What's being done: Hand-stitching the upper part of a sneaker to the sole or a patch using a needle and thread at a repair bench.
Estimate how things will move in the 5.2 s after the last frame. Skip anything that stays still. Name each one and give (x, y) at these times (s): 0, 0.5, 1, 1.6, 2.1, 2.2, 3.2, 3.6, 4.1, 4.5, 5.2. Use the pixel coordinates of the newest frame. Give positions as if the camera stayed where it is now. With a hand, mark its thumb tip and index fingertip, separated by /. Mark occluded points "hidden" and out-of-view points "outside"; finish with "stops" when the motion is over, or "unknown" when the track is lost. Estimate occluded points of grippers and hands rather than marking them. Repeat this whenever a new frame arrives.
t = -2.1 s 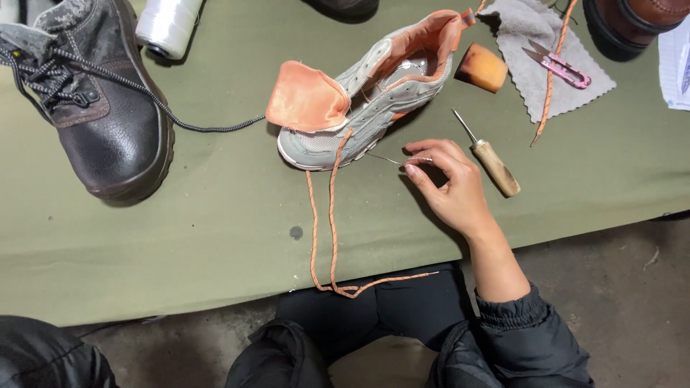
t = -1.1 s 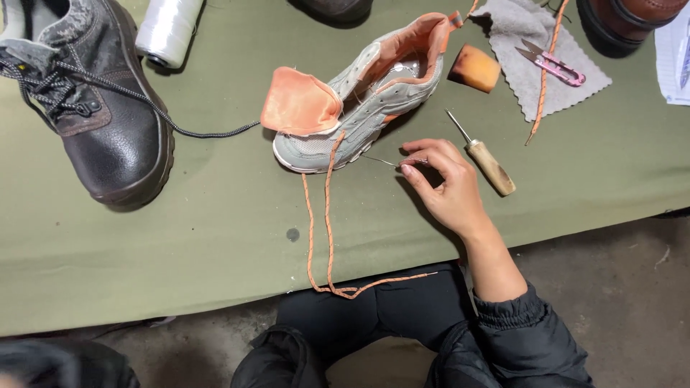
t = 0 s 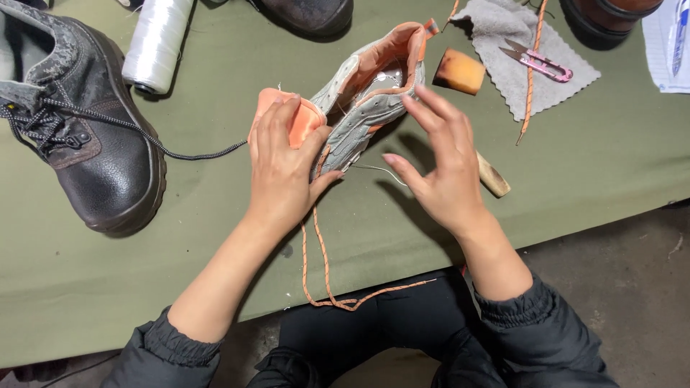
grey and orange sneaker: (347, 113) (348, 136) (350, 142) (319, 136) (314, 138) (314, 133) (342, 122) (350, 126) (347, 125) (346, 116) (348, 117)
wooden-handled stitching awl: (487, 172) (487, 172) (487, 172) (487, 172) (487, 172) (487, 172) (487, 172) (487, 172) (487, 172) (461, 153) (376, 189)
white stitching thread: (383, 169) (383, 169) (383, 169) (383, 169) (308, 124) (305, 99) (365, 177) (362, 180) (386, 176) stops
left hand: (338, 175)/(326, 131) (316, 181)/(290, 136) (240, 184)/(227, 198) (231, 149)/(222, 157) (214, 142)/(207, 152) (218, 135)/(205, 130) (326, 146)/(302, 153) (333, 142)/(333, 141) (331, 140)/(332, 138) (321, 125)/(319, 126) (326, 124)/(321, 127)
right hand: (387, 149)/(406, 98) (375, 182)/(366, 174) (372, 187)/(362, 180) (321, 145)/(314, 142) (312, 134)/(311, 148) (320, 114)/(316, 130) (383, 166)/(384, 153) (367, 183)/(370, 184) (407, 175)/(407, 160) (462, 163)/(461, 141) (385, 204)/(371, 188)

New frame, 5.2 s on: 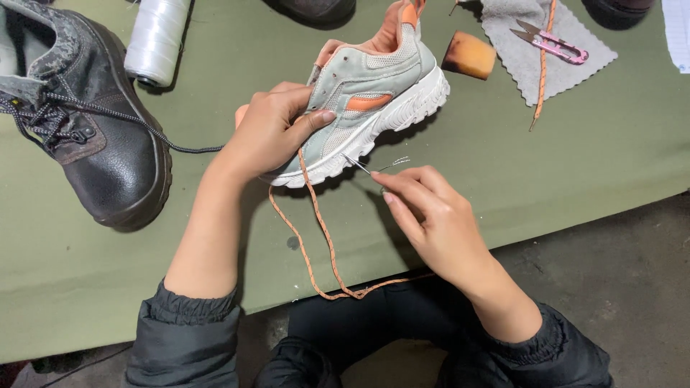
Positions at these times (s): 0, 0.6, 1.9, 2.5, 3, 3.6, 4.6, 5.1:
grey and orange sneaker: (350, 108) (351, 108) (360, 128) (369, 133) stops
wooden-handled stitching awl: (379, 180) (381, 181) (382, 197) (385, 219) (377, 213) hidden (389, 208) (381, 206)
left hand: (328, 115)/(323, 118) (331, 117)/(325, 119) (349, 152)/(337, 158) (361, 180)/(327, 174) (360, 176)/(336, 180) (361, 176)/(328, 181) (363, 182)/(327, 180) (364, 180)/(337, 183)
right hand: (389, 195)/(375, 179) (392, 195)/(377, 180) (393, 211)/(383, 201) (383, 224)/(375, 207) (383, 220)/(372, 200) (386, 198)/(385, 191) (394, 206)/(385, 199) (385, 203)/(376, 199)

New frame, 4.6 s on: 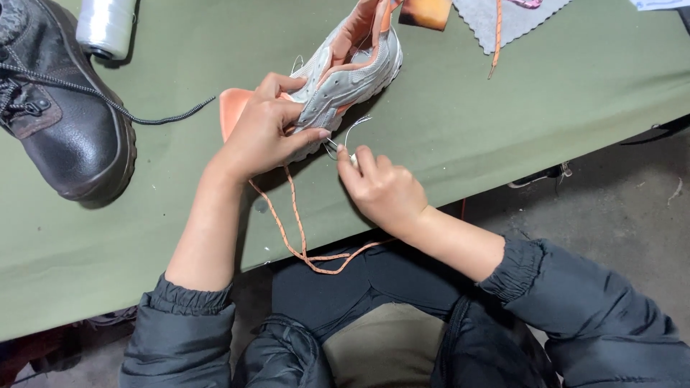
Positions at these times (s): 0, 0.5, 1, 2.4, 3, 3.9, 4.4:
grey and orange sneaker: (329, 86) (327, 86) (325, 83) (325, 84) (307, 86) (301, 111) (278, 104)
wooden-handled stitching awl: (351, 160) (343, 158) (340, 151) (338, 148) (347, 169) hidden hidden
left hand: (326, 139)/(290, 138) (326, 135)/(300, 141) (327, 134)/(294, 139) (325, 132)/(285, 138) (311, 147)/(297, 138) (258, 158)/(264, 177) (235, 158)/(246, 176)
right hand: (357, 159)/(348, 153) (348, 157)/(339, 153) (357, 156)/(340, 144) (341, 146)/(336, 149) (341, 174)/(335, 160) (356, 183)/(373, 196) (369, 188)/(374, 189)

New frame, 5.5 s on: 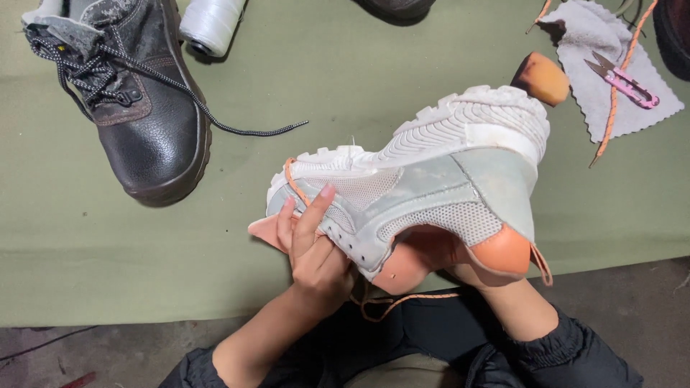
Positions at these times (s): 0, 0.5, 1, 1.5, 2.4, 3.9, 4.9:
grey and orange sneaker: (415, 189) (408, 161) (411, 200) (405, 192) (390, 142) (384, 141) (401, 156)
wooden-handled stitching awl: hidden hidden hidden hidden (406, 203) (451, 245) (451, 245)
left hand: (353, 230)/(348, 255) (375, 209)/(370, 233) (347, 232)/(333, 237) (360, 222)/(335, 211) (373, 171)/(370, 182) (369, 176)/(374, 192) (367, 186)/(380, 207)
right hand: (430, 225)/(436, 234) (430, 225)/(438, 236) (421, 219)/(427, 225) (420, 196)/(424, 198) (410, 209)/(407, 199) (415, 158)/(415, 149) (488, 169)/(484, 195)

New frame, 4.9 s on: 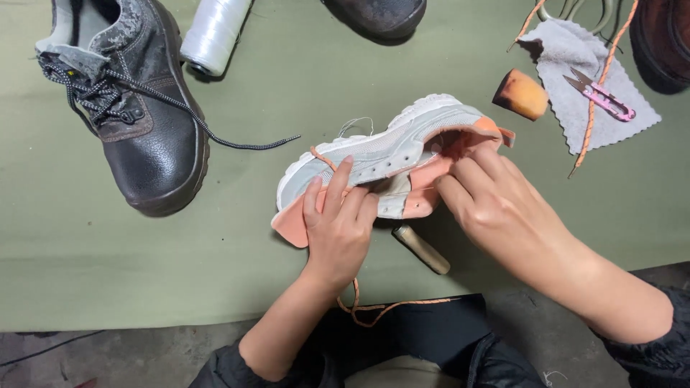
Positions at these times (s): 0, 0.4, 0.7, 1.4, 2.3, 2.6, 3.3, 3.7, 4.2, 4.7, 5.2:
grey and orange sneaker: (386, 164) (395, 175) (401, 191) (393, 189) (399, 183) (413, 174) (450, 187) (430, 174) (413, 172) (408, 137) (420, 116)
wooden-handled stitching awl: (420, 248) (420, 248) (431, 269) hidden hidden hidden hidden hidden hidden (422, 229) (424, 212)
white stitching thread: hidden (453, 225) (398, 201) stops
left hand: (354, 192)/(367, 212) (347, 201)/(367, 225) (359, 218)/(353, 244) (328, 226)/(345, 249) (346, 216)/(353, 237) (324, 217)/(350, 230) (363, 230)/(376, 250) (344, 226)/(370, 244) (354, 212)/(376, 235) (367, 173)/(382, 179) (403, 155)/(392, 134)
right hand: (467, 176)/(462, 200) (478, 255)/(457, 239) (416, 273)/(417, 252) (413, 269)/(418, 276) (418, 258)/(427, 273) (419, 250)/(428, 266) (425, 260)/(436, 275) (427, 259)/(439, 274) (415, 252)/(423, 261) (412, 228)/(414, 213) (417, 211)/(414, 185)

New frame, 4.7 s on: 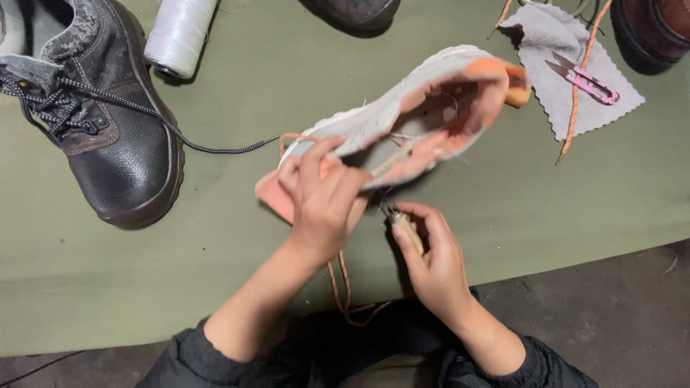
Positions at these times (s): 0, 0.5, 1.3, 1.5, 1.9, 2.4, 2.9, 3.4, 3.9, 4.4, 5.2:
grey and orange sneaker: (388, 135) (400, 112) (403, 114) (403, 108) (398, 106) (398, 104) (395, 100) (394, 103) (393, 102) (397, 111) (398, 116)
wooden-handled stitching awl: (405, 230) (399, 199) (398, 197) (440, 217) (437, 210) (416, 198) (410, 194) (408, 193) (408, 194) (401, 196) (399, 198)
left hand: (348, 174)/(364, 180) (386, 153)/(373, 131) (391, 152)/(378, 125) (389, 138)/(377, 119) (390, 141)/(369, 121) (381, 136)/(370, 115) (373, 123)/(376, 93) (374, 128)/(379, 101) (375, 130)/(379, 87) (381, 138)/(366, 124) (377, 144)/(377, 126)
right hand: (399, 227)/(400, 211) (403, 209)/(399, 183) (398, 227)/(402, 205) (438, 234)/(434, 210) (440, 216)/(434, 197) (418, 206)/(411, 186) (412, 204)/(405, 179) (411, 203)/(404, 179) (410, 206)/(404, 181) (402, 211)/(397, 185) (412, 201)/(393, 172)

